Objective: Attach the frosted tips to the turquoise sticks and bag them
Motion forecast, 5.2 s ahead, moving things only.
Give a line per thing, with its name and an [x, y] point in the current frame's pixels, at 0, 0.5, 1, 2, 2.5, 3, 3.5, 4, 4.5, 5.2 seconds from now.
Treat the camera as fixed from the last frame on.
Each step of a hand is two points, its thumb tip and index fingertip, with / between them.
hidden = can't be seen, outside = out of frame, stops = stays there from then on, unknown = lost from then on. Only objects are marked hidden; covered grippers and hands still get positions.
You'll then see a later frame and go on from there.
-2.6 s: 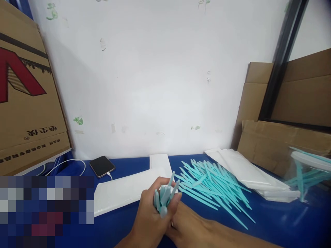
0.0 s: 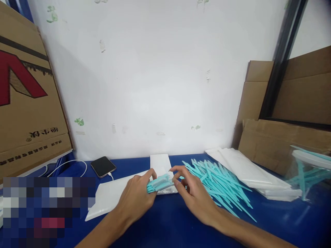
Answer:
bundle of turquoise sticks with frosted tips: [159, 183] [155, 185] [75, 150] [148, 178] [148, 185] [157, 192] [190, 162] [192, 160] [187, 172] [188, 179]
white bubble mailer: [123, 192] [123, 187] [128, 156] [171, 218] [169, 222] [169, 222] [171, 215] [136, 194] [130, 200] [128, 202]
left hand: [154, 187]/[157, 184] [147, 188]/[153, 180] [110, 141]/[100, 156] [160, 176]/[156, 187] [156, 169]/[164, 189] [172, 185]/[173, 175] [175, 215]/[164, 186] [152, 170]/[156, 162] [151, 180]/[159, 168] [148, 176]/[154, 167]
right hand: [176, 179]/[170, 173] [179, 185]/[173, 172] [176, 186]/[173, 166] [168, 194]/[163, 184] [158, 216]/[156, 196] [169, 200]/[161, 199] [187, 163]/[188, 170] [190, 159]/[197, 168] [189, 173]/[197, 183] [190, 178]/[200, 190]

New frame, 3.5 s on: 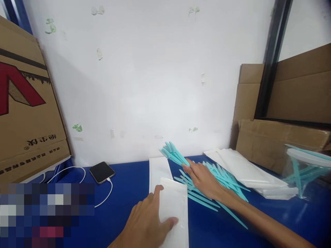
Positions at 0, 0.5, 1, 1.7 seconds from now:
bundle of turquoise sticks with frosted tips: [187, 165] [189, 162] [185, 175] [186, 181]
white bubble mailer: [170, 219] [134, 199] [127, 205] [126, 207]
left hand: [174, 219]/[163, 189] [150, 174]/[154, 166] [149, 184]/[157, 172] [146, 181]/[152, 171]
right hand: [184, 165]/[186, 173] [187, 162]/[194, 171] [186, 176]/[195, 185] [187, 181]/[198, 192]

